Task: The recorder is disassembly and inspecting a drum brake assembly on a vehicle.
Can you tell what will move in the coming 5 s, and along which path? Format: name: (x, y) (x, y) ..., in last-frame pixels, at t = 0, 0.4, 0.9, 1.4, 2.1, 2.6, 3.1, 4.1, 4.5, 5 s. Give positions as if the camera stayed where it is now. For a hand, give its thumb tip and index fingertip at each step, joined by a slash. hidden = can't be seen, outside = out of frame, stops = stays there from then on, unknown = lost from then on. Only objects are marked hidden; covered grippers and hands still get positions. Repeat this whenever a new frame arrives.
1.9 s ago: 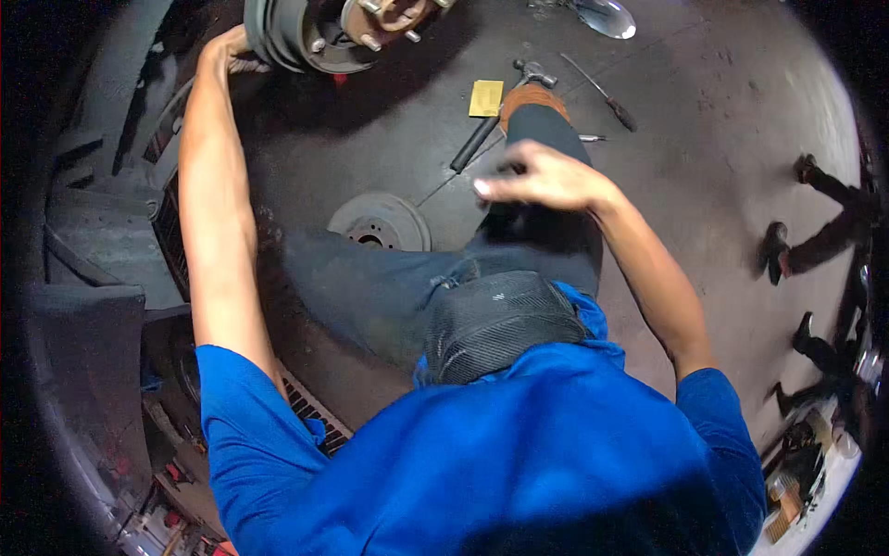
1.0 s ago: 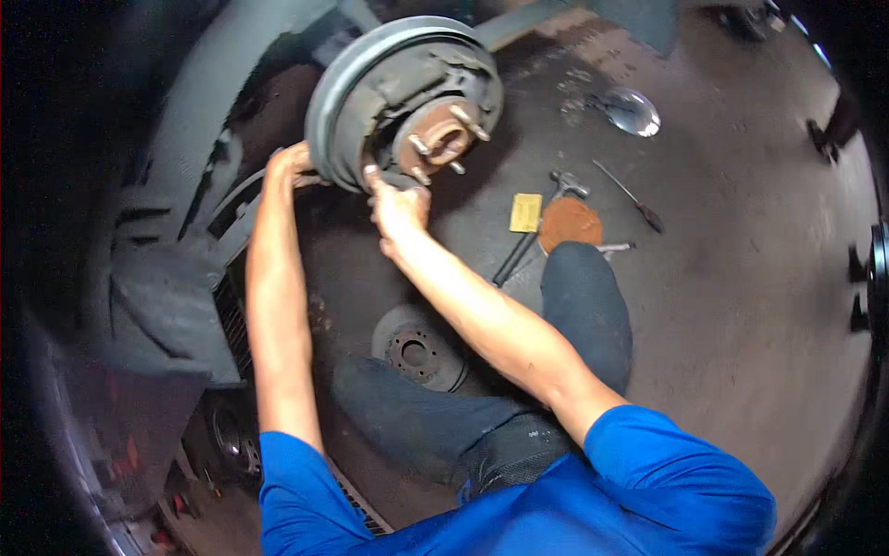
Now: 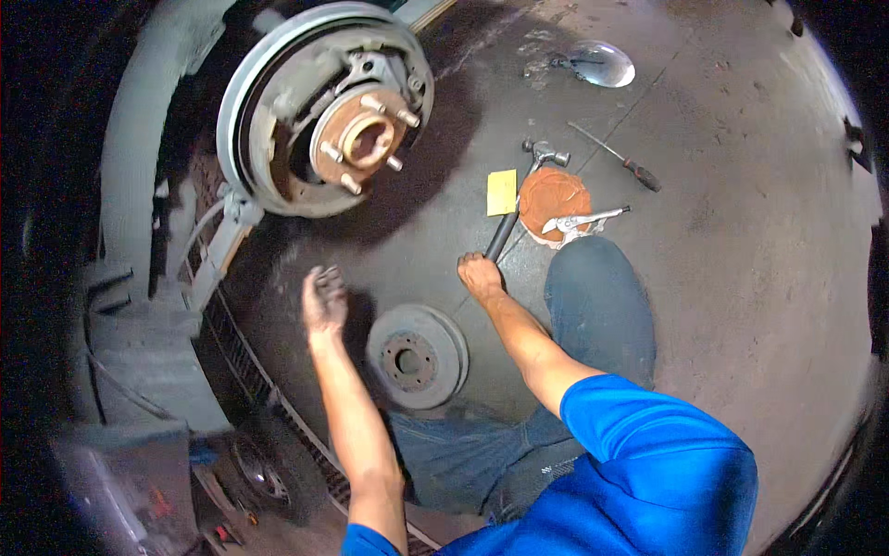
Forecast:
long dark-handled screwdriver: (617, 157) (617, 157) (617, 157) (617, 157) (617, 157) (617, 157) (617, 157) (619, 175) (591, 162) (464, 98)
small brake hold-down spring: (415, 254) (440, 272) (423, 267) hidden hidden hidden hidden hidden hidden hidden
left hand: (316, 267)/(325, 270) (409, 270)/(416, 273) (399, 257)/(413, 254) (374, 266)/(356, 269) (281, 182)/(258, 159) (278, 181)/(258, 159) (280, 188)/(256, 163) (232, 171)/(225, 168) (235, 163)/(226, 158) (237, 160)/(226, 157)
right hand: (468, 271)/(468, 266) (432, 256)/(438, 265) (433, 261)/(434, 247) (495, 214)/(508, 205) (436, 245)/(447, 229) (494, 220)/(504, 206) (502, 207)/(511, 199) (621, 207)/(626, 199) (608, 184)/(612, 181) (556, 92)/(530, 69)

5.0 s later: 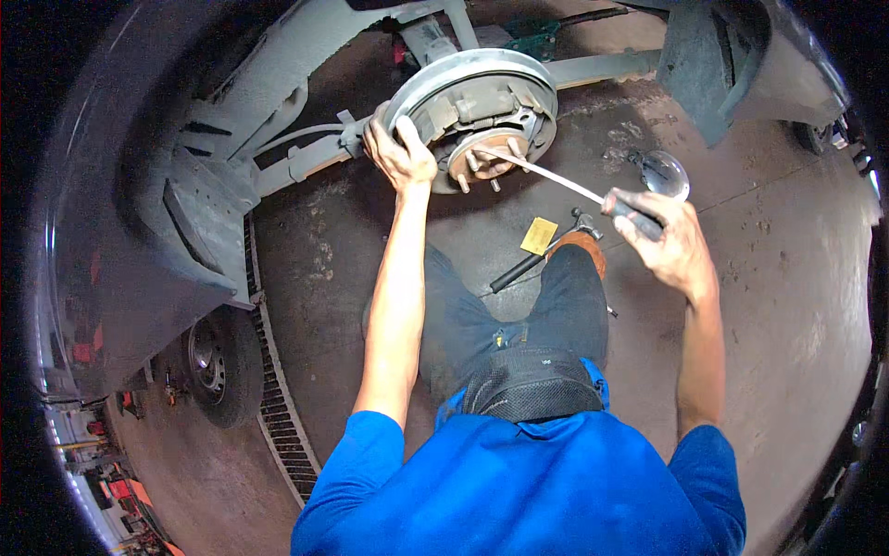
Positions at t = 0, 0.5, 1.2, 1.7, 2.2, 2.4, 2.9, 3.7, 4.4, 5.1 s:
long dark-handled screwdriver: (576, 189) (560, 117) (546, 94) (547, 90) (542, 88) (543, 97) (549, 104) (541, 100) (628, 231) (627, 282)
silver locking pliers: (611, 310) (611, 310) (611, 310) (611, 310) (611, 310) (611, 310) (611, 310) (611, 310) (611, 310) (585, 302)
left hand: (401, 116)/(388, 105) (403, 116)/(387, 104) (405, 112)/(389, 105) (399, 113)/(388, 105) (400, 112)/(388, 104) (400, 112)/(387, 107) (398, 110)/(386, 107) (389, 113)/(378, 110) (392, 121)/(363, 114) (383, 129)/(366, 112)
right hand: (625, 222)/(620, 200) (618, 133)/(599, 104) (591, 97)/(587, 75) (591, 92)/(590, 65) (584, 83)/(596, 66) (595, 95)/(606, 86) (596, 97)/(609, 86) (587, 96)/(600, 77) (631, 260)/(643, 258) (585, 327)/(591, 320)

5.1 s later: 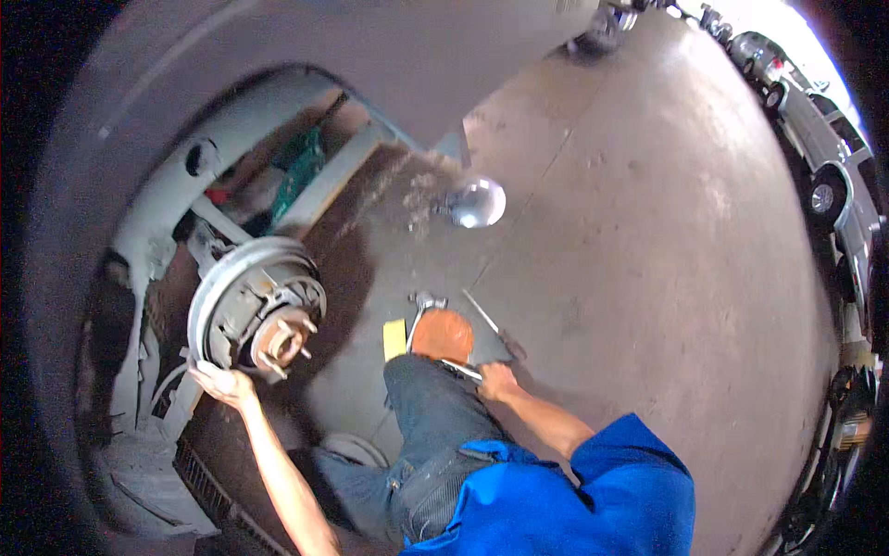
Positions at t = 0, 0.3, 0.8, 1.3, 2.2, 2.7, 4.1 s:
silver locking pliers: (465, 371) (418, 357) (294, 445) (302, 439) (268, 450) (271, 445) (282, 421)
left hand: (206, 361)/(188, 354) (339, 388)/(308, 372) (254, 426)/(262, 411) (260, 424)/(267, 407) (265, 423)/(272, 397) (268, 413)/(278, 390) (278, 383)/(300, 361)
right hand: (484, 387)/(487, 376) (445, 387)/(445, 361) (375, 423)/(373, 410) (370, 403)/(380, 404) (380, 402)/(381, 395) (393, 392)/(397, 414) (400, 394)/(399, 426)

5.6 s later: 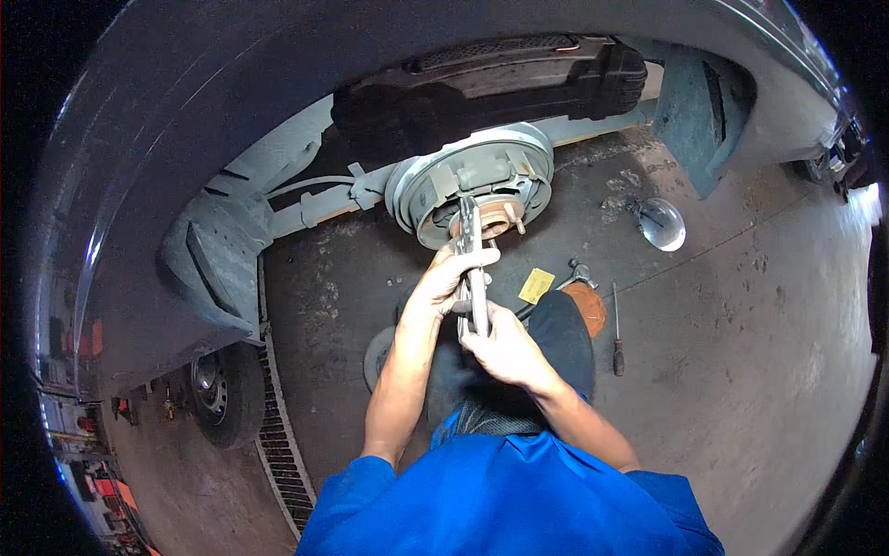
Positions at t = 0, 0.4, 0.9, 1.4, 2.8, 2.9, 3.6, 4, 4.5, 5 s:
silver locking pliers: (472, 264) (465, 258) (459, 261) (469, 259) (452, 258) (452, 258) (449, 259) (458, 255) (461, 261) (481, 232)
left hand: (493, 255)/(480, 250) (486, 252)/(480, 248) (483, 245)/(480, 244) (490, 245)/(492, 248) (454, 253)/(446, 220) (453, 253)/(445, 220) (455, 263)/(448, 265) (459, 267)/(454, 267) (481, 247)/(469, 258) (508, 219)/(504, 235)
right hand: (467, 338)/(464, 316) (456, 337)/(459, 307) (445, 327)/(448, 299) (456, 329)/(458, 327) (450, 313)/(447, 296) (450, 312)/(452, 300) (472, 278)/(415, 265) (474, 280)/(449, 287) (435, 288)/(434, 298) (501, 264)/(507, 279)

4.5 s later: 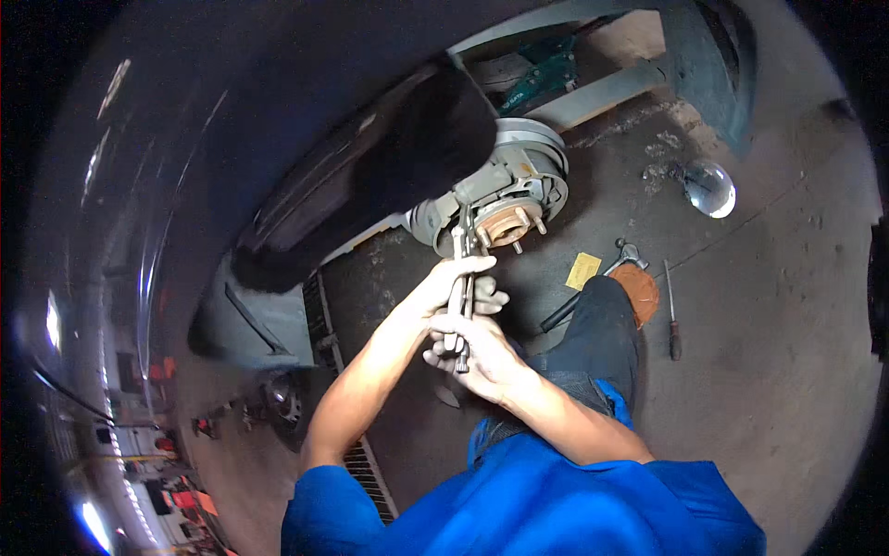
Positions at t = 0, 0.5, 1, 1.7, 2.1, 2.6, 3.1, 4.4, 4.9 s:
silver locking pliers: (464, 285) (476, 254) (489, 248) (493, 269) (506, 279) (613, 335) (690, 341) (658, 344) (658, 344)
curved brake shoe: (443, 213) (443, 213) (443, 213) (443, 213) (443, 213) (569, 260) (557, 323) (507, 249) (482, 276)
left hand: (492, 261)/(482, 273) (513, 230)/(512, 246) (530, 208)/(526, 224) (497, 219)/(523, 238) (484, 249)/(525, 256) (566, 300)/(582, 296) (558, 315)/(534, 315) (528, 244)/(513, 245) (498, 283)/(487, 270)
right hand: (443, 314)/(444, 323) (503, 284)/(512, 298) (532, 260)/(542, 264) (525, 285)/(555, 295) (512, 289)/(556, 324) (618, 329)/(616, 316) (674, 333)/(681, 340) (525, 246)/(535, 241) (512, 241)/(529, 232)

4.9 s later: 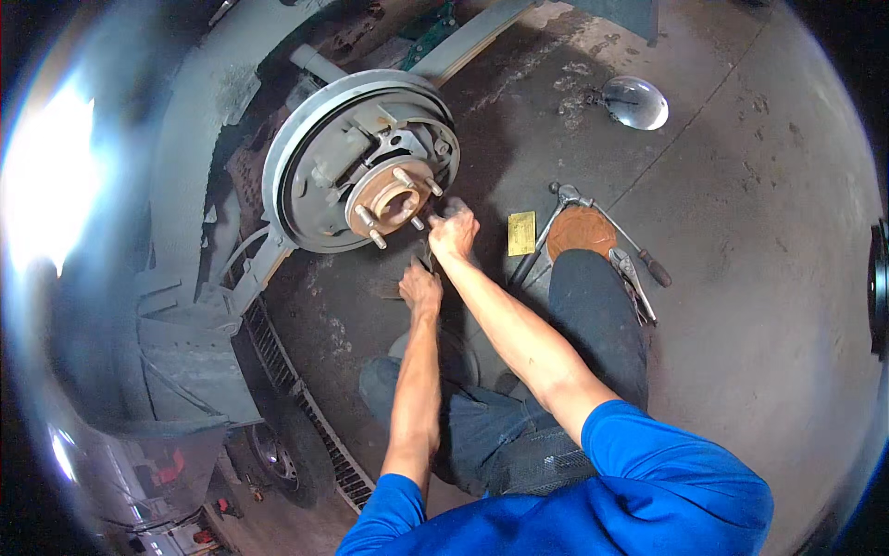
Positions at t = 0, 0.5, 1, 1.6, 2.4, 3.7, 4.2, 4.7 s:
curved brake shoe: (413, 271) (327, 305) (356, 329) (353, 321) (353, 321) (353, 321) hidden hidden
left hand: (431, 273)/(416, 263) (355, 318)/(356, 314) (372, 336)/(372, 333) (385, 322)/(381, 305) (396, 326)/(387, 312) (404, 322)/(394, 304) (399, 309)/(386, 297) (400, 304)/(389, 298)
right hand: (428, 221)/(445, 206) (423, 222)/(440, 215) (426, 211)/(438, 199) (434, 211)/(442, 195) (435, 214)/(441, 203) (414, 223)/(427, 221) (414, 213)/(426, 198) (422, 221)/(432, 208)

